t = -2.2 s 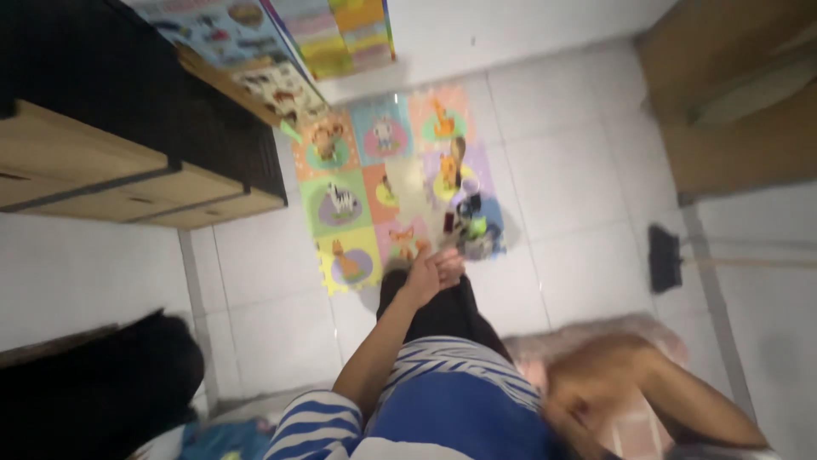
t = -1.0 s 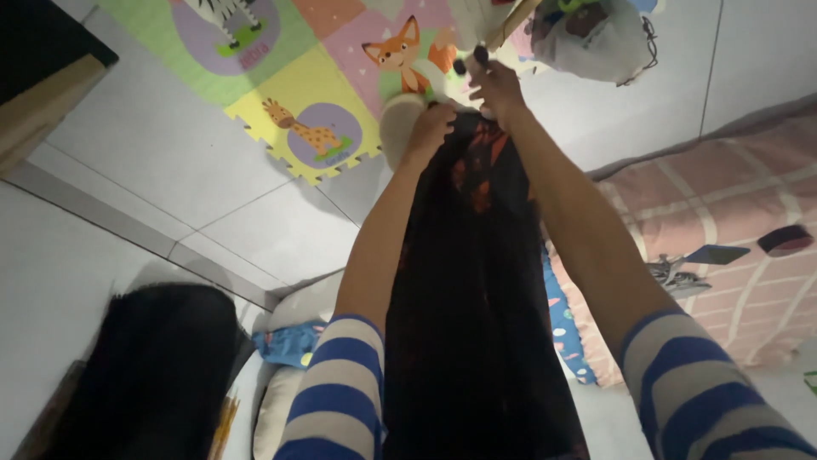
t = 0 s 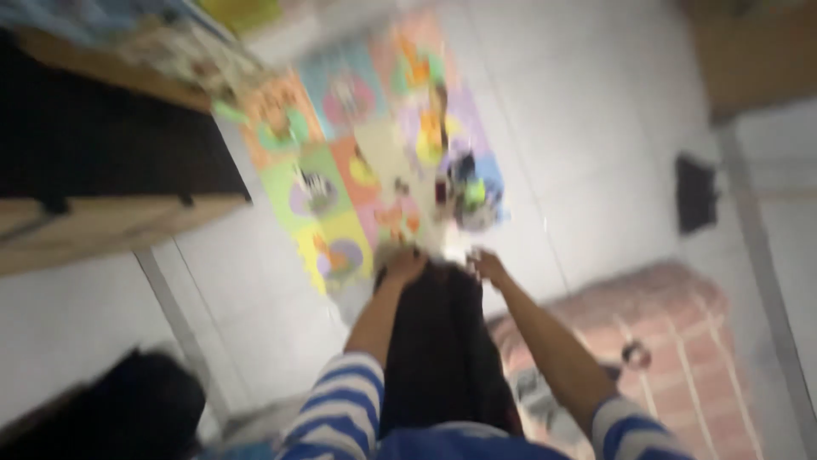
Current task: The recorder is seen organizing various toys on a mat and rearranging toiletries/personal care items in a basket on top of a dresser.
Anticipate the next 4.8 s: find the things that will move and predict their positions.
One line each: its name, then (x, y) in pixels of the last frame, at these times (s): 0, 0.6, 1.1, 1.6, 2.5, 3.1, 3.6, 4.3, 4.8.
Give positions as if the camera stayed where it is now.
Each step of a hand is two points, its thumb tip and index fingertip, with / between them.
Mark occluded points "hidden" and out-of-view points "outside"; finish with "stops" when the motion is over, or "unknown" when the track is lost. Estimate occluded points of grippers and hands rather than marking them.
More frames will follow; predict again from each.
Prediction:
left hand: (432, 251)/(418, 245) (380, 337)/(352, 308) (257, 395)/(213, 365) (100, 424)/(62, 405) outside outside outside outside outside
right hand: (467, 259)/(466, 256) (438, 285)/(442, 266) (282, 386)/(289, 328) (170, 384)/(171, 321) outside unknown

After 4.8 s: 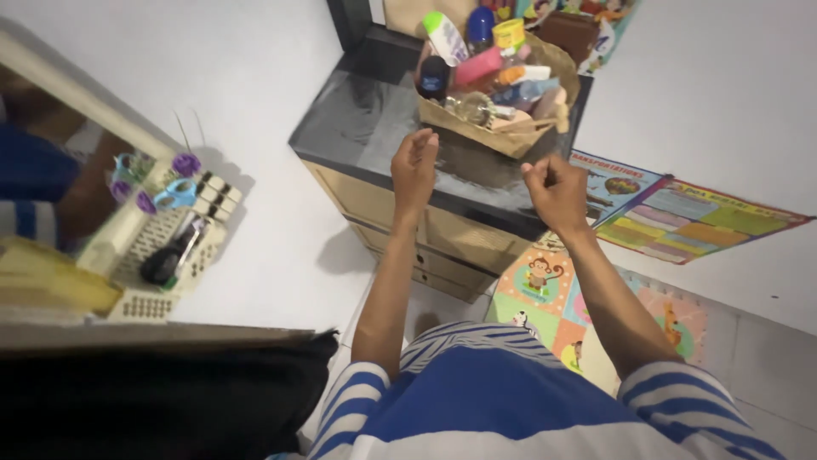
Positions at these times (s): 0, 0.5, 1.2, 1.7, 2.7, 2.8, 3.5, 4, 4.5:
black roll-on deodorant bottle: (434, 77) (434, 77) (434, 77) (434, 77) (418, 72) (422, 67) (531, 132) (620, 416) outside
left hand: (434, 137)/(432, 129) (413, 108)/(406, 124) (412, 109)/(406, 126) (410, 107)/(405, 120) (404, 114)/(399, 100) (403, 112)/(399, 99) (397, 109)/(395, 100) (480, 259)/(479, 262) outside
right hand: (528, 162)/(539, 172) (478, 168)/(492, 176) (492, 157)/(501, 171) (490, 142)/(496, 157) (397, 85)/(402, 52) (398, 79)/(405, 45) (562, 116)/(541, 120) (671, 435)/(647, 418) outside

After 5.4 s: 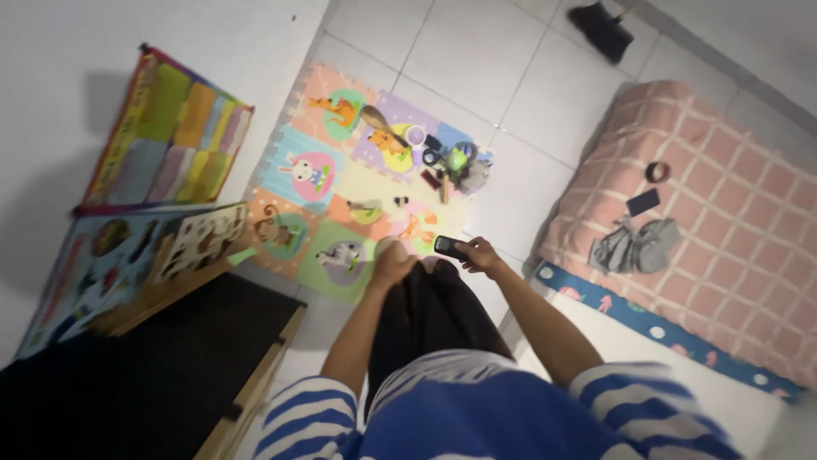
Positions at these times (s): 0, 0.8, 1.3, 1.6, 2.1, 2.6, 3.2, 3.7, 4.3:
black roll-on deodorant bottle: (453, 248) (413, 148) (423, 172) (429, 185) stops
left hand: (421, 252)/(411, 243) (404, 168)/(397, 172) (384, 167)/(387, 176) (368, 159)/(367, 163) (431, 206)/(419, 206) (368, 299)/(373, 294) outside outside outside
right hand: (456, 241)/(465, 244) (416, 144)/(415, 135) (393, 119)/(398, 113) (416, 129)/(406, 110) (462, 250)/(453, 228) (418, 264)/(417, 237) outside/(183, 438) outside outside

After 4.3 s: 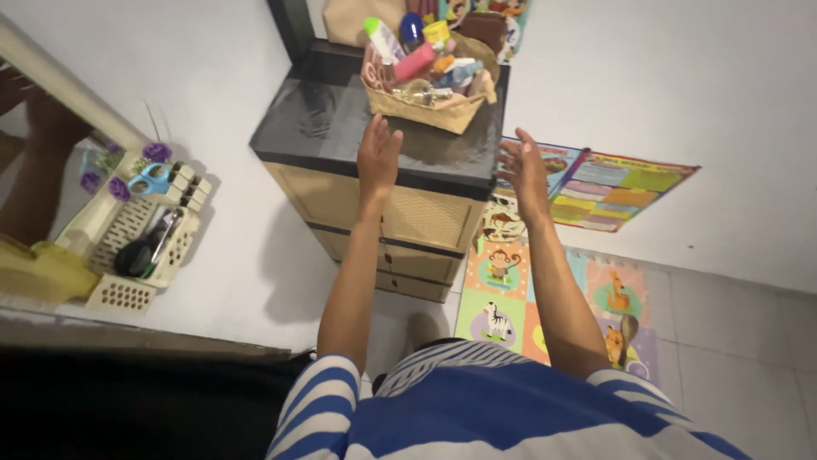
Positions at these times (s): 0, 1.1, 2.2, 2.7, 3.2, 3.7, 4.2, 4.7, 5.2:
translucent spiral hair tie: (419, 91) (401, 90) (460, 196) (493, 255) (627, 406) (656, 455) (585, 398) (586, 412) (584, 355)
small wooden toy mallet: (481, 93) (464, 86) (543, 221) (565, 301) outside outside outside (589, 431) (616, 375)
left hand: (397, 132)/(380, 113) (406, 102)/(397, 74) (454, 173)/(472, 181) (498, 246)/(500, 249) (636, 387)/(647, 406) (668, 438)/outside (599, 399)/(596, 400) (590, 410)/(584, 406) (587, 350)/(588, 355)
right hand: (527, 143)/(518, 129) (455, 88)/(462, 80) (543, 218)/(556, 208) (556, 303)/(561, 291) outside outside outside (592, 418)/(589, 416) (616, 380)/(618, 379)

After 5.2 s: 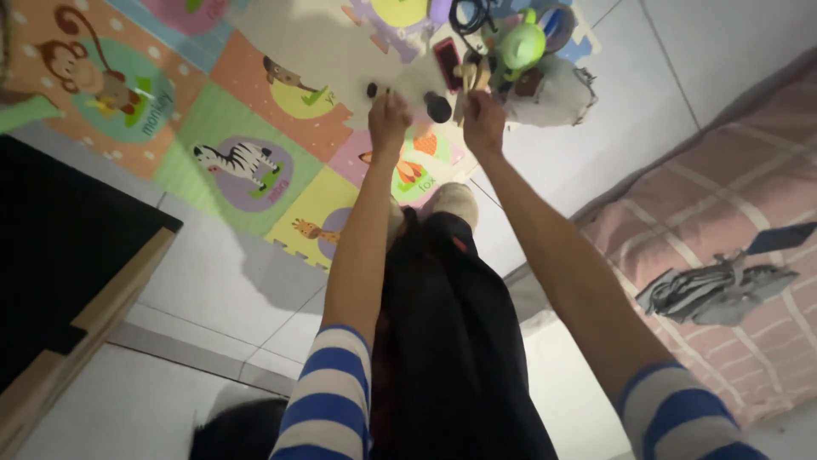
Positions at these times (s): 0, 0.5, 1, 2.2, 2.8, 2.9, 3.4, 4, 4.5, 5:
small wooden toy mallet: (465, 89) (474, 70) hidden hidden hidden hidden hidden hidden hidden hidden
left hand: (392, 94)/(401, 101) (404, 75)/(394, 65) (416, 308)/(404, 279) outside outside outside outside unknown
right hand: (467, 100)/(470, 95) (462, 89)/(466, 88) (500, 304)/(494, 287) unknown

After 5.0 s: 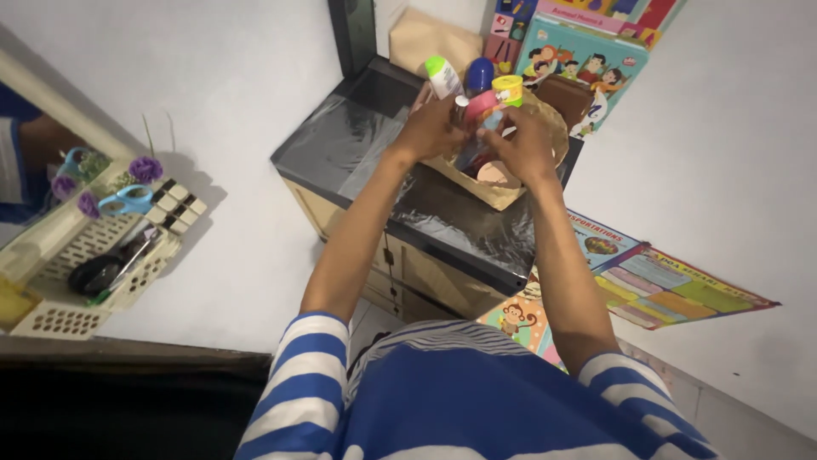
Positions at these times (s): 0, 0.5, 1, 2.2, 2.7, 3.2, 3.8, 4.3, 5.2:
clear glass perfume bottle: (456, 128) (448, 115) (476, 143) outside outside hidden hidden hidden outside
silver perfume cap: (461, 106) (446, 80) (475, 82) outside outside hidden hidden hidden outside
blue spray bottle: (486, 129) (510, 115) (595, 173) outside outside outside outside outside outside
left hand: (467, 131)/(464, 109) (458, 116)/(449, 88) (456, 105)/(498, 107) outside outside unknown
right hand: (482, 134)/(494, 123) (525, 112)/(529, 96) (644, 152)/(630, 130) outside outside unknown

